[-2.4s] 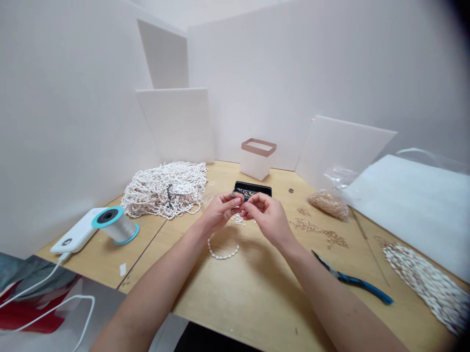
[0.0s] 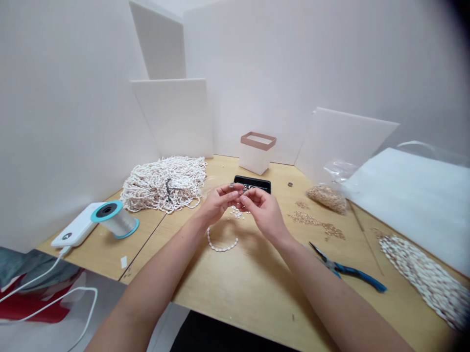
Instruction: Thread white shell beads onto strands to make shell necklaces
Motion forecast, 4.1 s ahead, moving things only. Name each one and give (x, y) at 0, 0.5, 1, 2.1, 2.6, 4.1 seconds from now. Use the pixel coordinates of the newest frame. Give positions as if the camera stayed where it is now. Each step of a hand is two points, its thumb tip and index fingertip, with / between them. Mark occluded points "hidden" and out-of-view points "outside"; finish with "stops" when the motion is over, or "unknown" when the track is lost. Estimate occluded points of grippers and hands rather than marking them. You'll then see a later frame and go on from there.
left hand: (238, 194)/(241, 189) (243, 196)/(242, 197) (244, 206)/(242, 207) (239, 191)/(240, 192) (241, 193)/(242, 193) (242, 195)/(243, 193)
right hand: (242, 197)/(242, 200) (243, 199)/(243, 199) (255, 189)/(256, 192) (243, 197)/(243, 200) stops

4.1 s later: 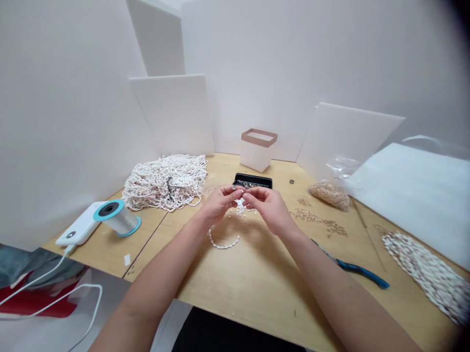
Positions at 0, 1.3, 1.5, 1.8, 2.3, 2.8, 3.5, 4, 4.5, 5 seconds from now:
white shell bead strand on clear thread: (223, 247) (222, 247) (221, 235) (218, 241) (226, 242) stops
left hand: (243, 193)/(244, 191) (242, 206)/(243, 210) (239, 210)/(236, 213) (238, 216)/(237, 219) (239, 200)/(240, 203) (220, 195)/(222, 194) (219, 195)/(219, 196) (222, 195)/(223, 195) (222, 195)/(224, 194) (219, 191)/(219, 191)
right hand: (244, 195)/(243, 196) (314, 160)/(320, 162) (331, 158)/(341, 160) (329, 162)/(340, 163) (305, 172)/(308, 160) (294, 171)/(296, 165) (281, 177)/(283, 171) (279, 177)/(281, 172) (271, 181)/(274, 176) (267, 183)/(271, 181)

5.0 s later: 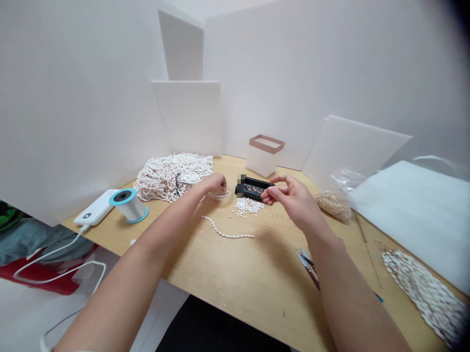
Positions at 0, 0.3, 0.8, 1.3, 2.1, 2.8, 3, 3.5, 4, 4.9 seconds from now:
left hand: (222, 191)/(223, 190) (234, 180)/(232, 183) (241, 191)/(244, 194) (241, 196)/(243, 195) (240, 198)/(242, 198) stops
right hand: (268, 185)/(273, 184) (262, 188)/(264, 191) (243, 195)/(244, 199) (241, 198)/(242, 202) (239, 199)/(240, 204) (238, 200)/(239, 205) (238, 201)/(239, 206) (237, 201)/(238, 206) (238, 200)/(238, 204) (243, 198)/(242, 199)

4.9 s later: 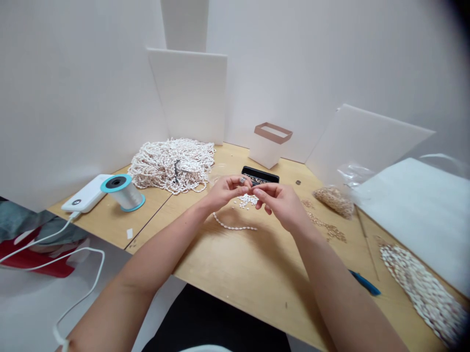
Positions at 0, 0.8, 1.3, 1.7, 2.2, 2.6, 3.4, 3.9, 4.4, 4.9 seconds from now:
left hand: (251, 190)/(250, 192) (240, 201)/(240, 202) (245, 196)/(245, 198) (251, 184)/(249, 186) (255, 189)/(252, 190) (249, 184)/(249, 184) stops
right hand: (253, 189)/(249, 191) (272, 179)/(270, 183) (272, 179)/(270, 183) (257, 185)/(256, 188) (254, 186)/(254, 191) (253, 186)/(251, 190) stops

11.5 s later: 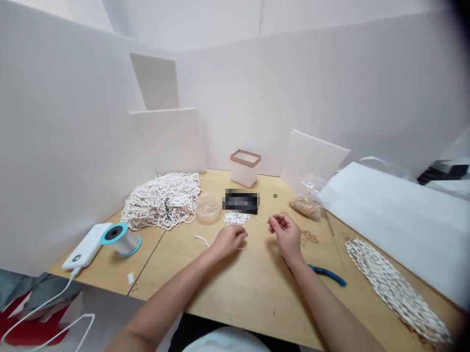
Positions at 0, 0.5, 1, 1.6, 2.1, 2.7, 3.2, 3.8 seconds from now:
white shell bead strand on clear thread: (208, 244) (226, 248) (229, 247) (222, 248) stops
left hand: (249, 236)/(250, 241) (237, 207)/(236, 211) (234, 211)/(234, 214) (235, 212)/(237, 214) (238, 208)/(238, 207) (230, 204)/(230, 204) stops
right hand: (271, 217)/(271, 219) (252, 215)/(253, 217) (249, 220)/(250, 222) (240, 208)/(242, 211) (236, 204)/(237, 206) (233, 206)/(234, 208) stops

